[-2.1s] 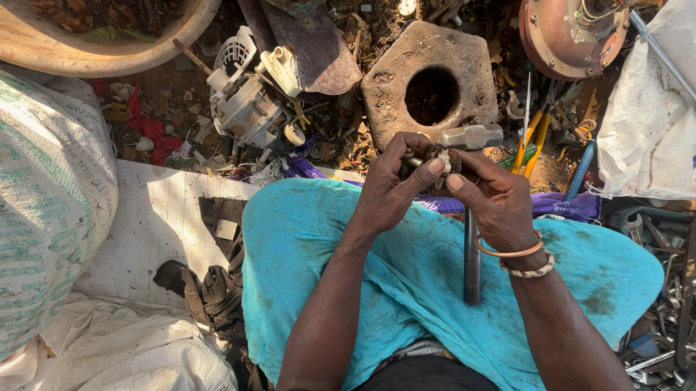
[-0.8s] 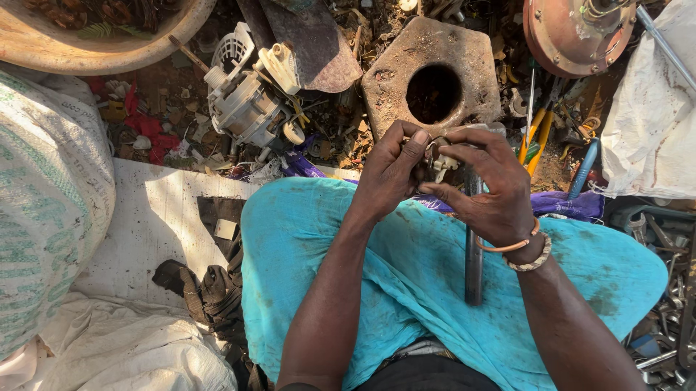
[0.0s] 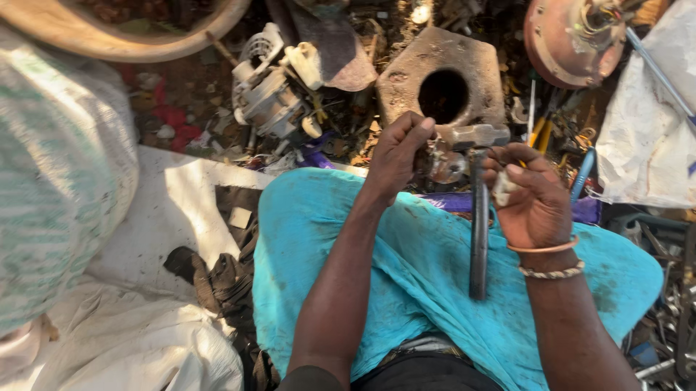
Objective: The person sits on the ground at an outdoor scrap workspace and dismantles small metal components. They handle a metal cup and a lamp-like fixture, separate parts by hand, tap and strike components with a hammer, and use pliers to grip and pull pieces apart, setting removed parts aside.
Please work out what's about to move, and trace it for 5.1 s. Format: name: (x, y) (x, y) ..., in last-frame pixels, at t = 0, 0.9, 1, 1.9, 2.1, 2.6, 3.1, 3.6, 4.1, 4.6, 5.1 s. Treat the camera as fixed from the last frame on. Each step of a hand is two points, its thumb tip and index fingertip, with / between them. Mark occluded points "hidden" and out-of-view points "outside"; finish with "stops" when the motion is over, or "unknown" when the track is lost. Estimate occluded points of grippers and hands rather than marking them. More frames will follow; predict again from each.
small metal fixture with cup: (443, 161) (394, 111) (437, 126) (449, 169) (450, 172) (442, 146) (414, 132) (410, 129) stops
steel hammer with dark handle: (478, 195) (478, 195) (478, 195) (478, 195) (478, 195) (478, 195) (478, 195) (488, 161) (475, 158) (473, 159) (466, 162)
left hand: (426, 121)/(428, 140) (419, 111)/(412, 99) (409, 99)/(422, 110) (437, 129)/(452, 145) (436, 131)/(449, 145) (446, 155)/(432, 125) (408, 131)/(382, 116) (389, 129)/(380, 122) stops
right hand: (522, 170)/(514, 148) (181, 232)/(168, 134) (286, 208)/(297, 125) (435, 191)/(449, 165) (430, 191)/(449, 161) (441, 159)/(462, 131) (476, 190)/(508, 172) (466, 209)/(491, 177) (458, 198)/(487, 166) (460, 193)/(491, 162) (455, 197)/(483, 165)

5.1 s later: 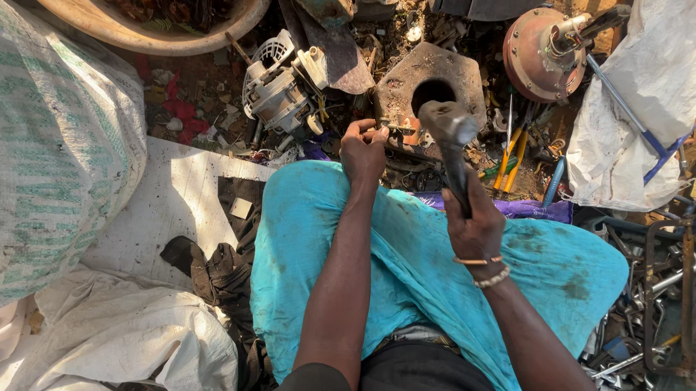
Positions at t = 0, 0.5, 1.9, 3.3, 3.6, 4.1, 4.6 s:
small metal fixture with cup: (400, 130) (398, 129) (397, 118) (449, 151) (448, 149) (443, 144) (440, 143)
steel hammer with dark handle: (454, 159) (461, 180) (459, 193) stops
left hand: (385, 131)/(371, 123) (383, 127)/(379, 119) (388, 109)/(386, 104) (427, 143)/(439, 140) (429, 143)/(436, 141) (423, 135)/(432, 133) (422, 133)/(430, 131)
right hand: (444, 190)/(469, 162) (461, 198)/(457, 184) (382, 336)/(369, 291) (454, 181)/(467, 147) (476, 148)/(481, 133) (442, 170)/(461, 143) (456, 164)/(455, 147)

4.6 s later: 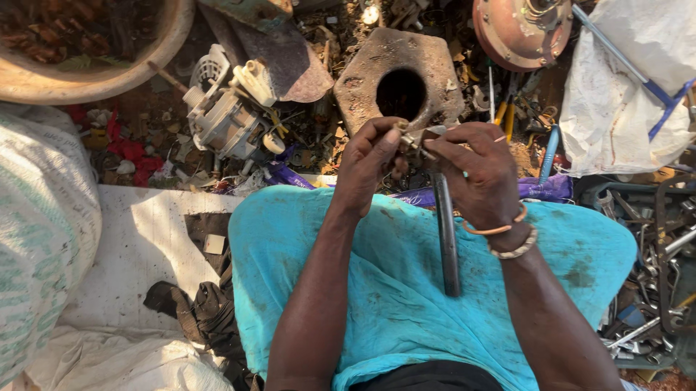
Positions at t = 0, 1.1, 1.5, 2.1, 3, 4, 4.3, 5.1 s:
small metal fixture with cup: (412, 141) (383, 155) (382, 155) (393, 142) (392, 172) (405, 160) (403, 167) (400, 171)
yellow-handled pliers: (506, 112) (500, 124) (511, 122) (562, 209) (429, 252) (438, 247) (461, 222) (458, 251)
left hand: (392, 132)/(402, 126) (366, 123)/(390, 128) (366, 118)/(386, 126) (384, 124)/(399, 115) (390, 140)/(410, 139) (414, 150)/(416, 137) (408, 148)/(400, 145) (388, 129)/(384, 126)
right hand: (433, 162)/(428, 146) (478, 148)/(513, 119) (491, 139)/(523, 109) (540, 236)/(516, 199) (448, 274)/(410, 246) (457, 268)/(416, 240) (461, 247)/(467, 198) (469, 299)/(450, 257)

